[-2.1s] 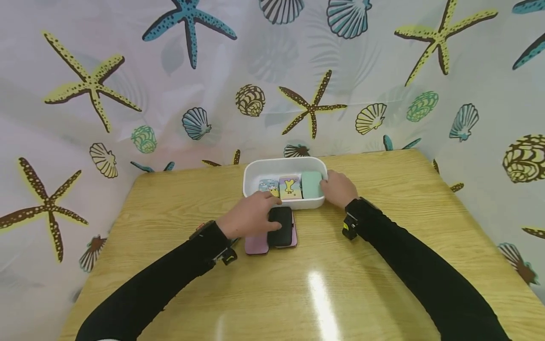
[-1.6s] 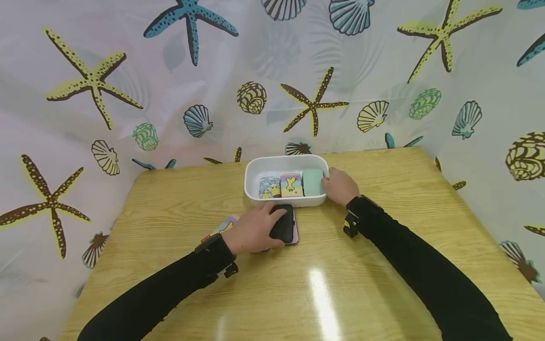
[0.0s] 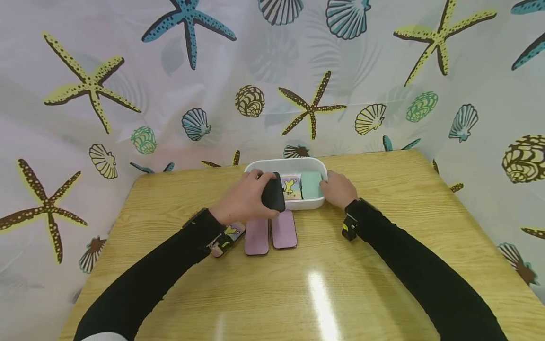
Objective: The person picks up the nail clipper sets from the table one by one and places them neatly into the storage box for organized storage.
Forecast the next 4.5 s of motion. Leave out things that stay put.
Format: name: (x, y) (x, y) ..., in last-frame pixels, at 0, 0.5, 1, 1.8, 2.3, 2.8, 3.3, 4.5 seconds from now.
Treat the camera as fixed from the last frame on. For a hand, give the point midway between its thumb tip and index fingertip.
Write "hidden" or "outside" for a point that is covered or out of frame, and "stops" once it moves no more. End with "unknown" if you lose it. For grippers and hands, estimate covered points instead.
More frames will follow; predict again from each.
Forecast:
left hand: (279, 194) (273, 181) (274, 187) (276, 189) (276, 188) (276, 185) (256, 209) (237, 239)

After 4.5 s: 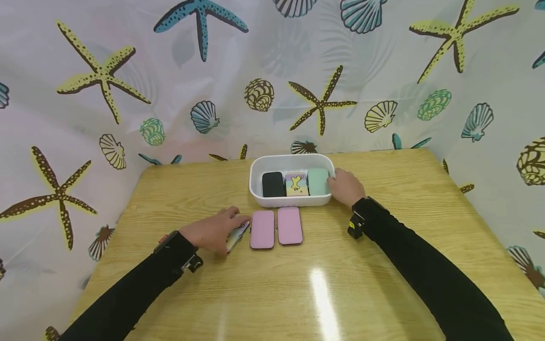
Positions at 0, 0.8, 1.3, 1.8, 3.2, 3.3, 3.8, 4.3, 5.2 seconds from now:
cartoon-print nail clipper case: (235, 236) (259, 210) (289, 187) (303, 175) (320, 178) stops
left hand: (244, 233) (268, 209) (297, 186) (311, 174) (323, 184) (324, 185) (323, 186) (324, 180) (300, 222)

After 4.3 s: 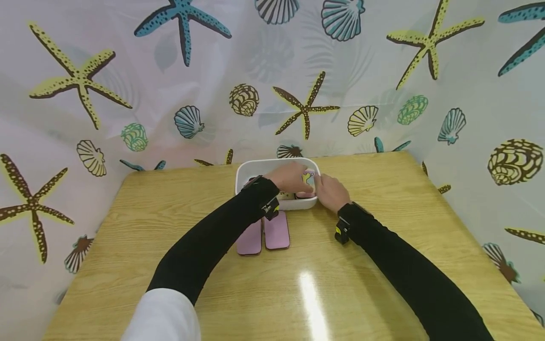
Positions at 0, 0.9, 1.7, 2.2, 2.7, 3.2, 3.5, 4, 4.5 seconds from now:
pink nail clipper case: (277, 230) (277, 230) (282, 236) (282, 237) (285, 216) (283, 184) (282, 181) (286, 184) (286, 185)
left hand: (310, 183) (287, 226) (285, 235) (285, 236) (290, 214) (287, 184) (287, 182) (290, 184) (291, 186)

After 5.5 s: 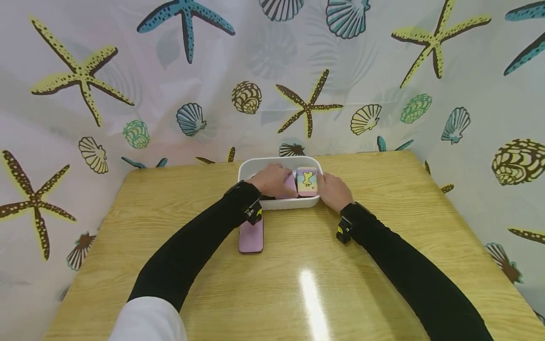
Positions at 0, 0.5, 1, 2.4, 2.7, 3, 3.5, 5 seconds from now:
pink nail clipper case: (251, 234) (251, 234) (251, 234) (256, 236) (261, 221) (261, 197) (264, 182) (262, 186)
left hand: (295, 183) (294, 180) (275, 189) (267, 231) (270, 216) (267, 194) (269, 181) (271, 186)

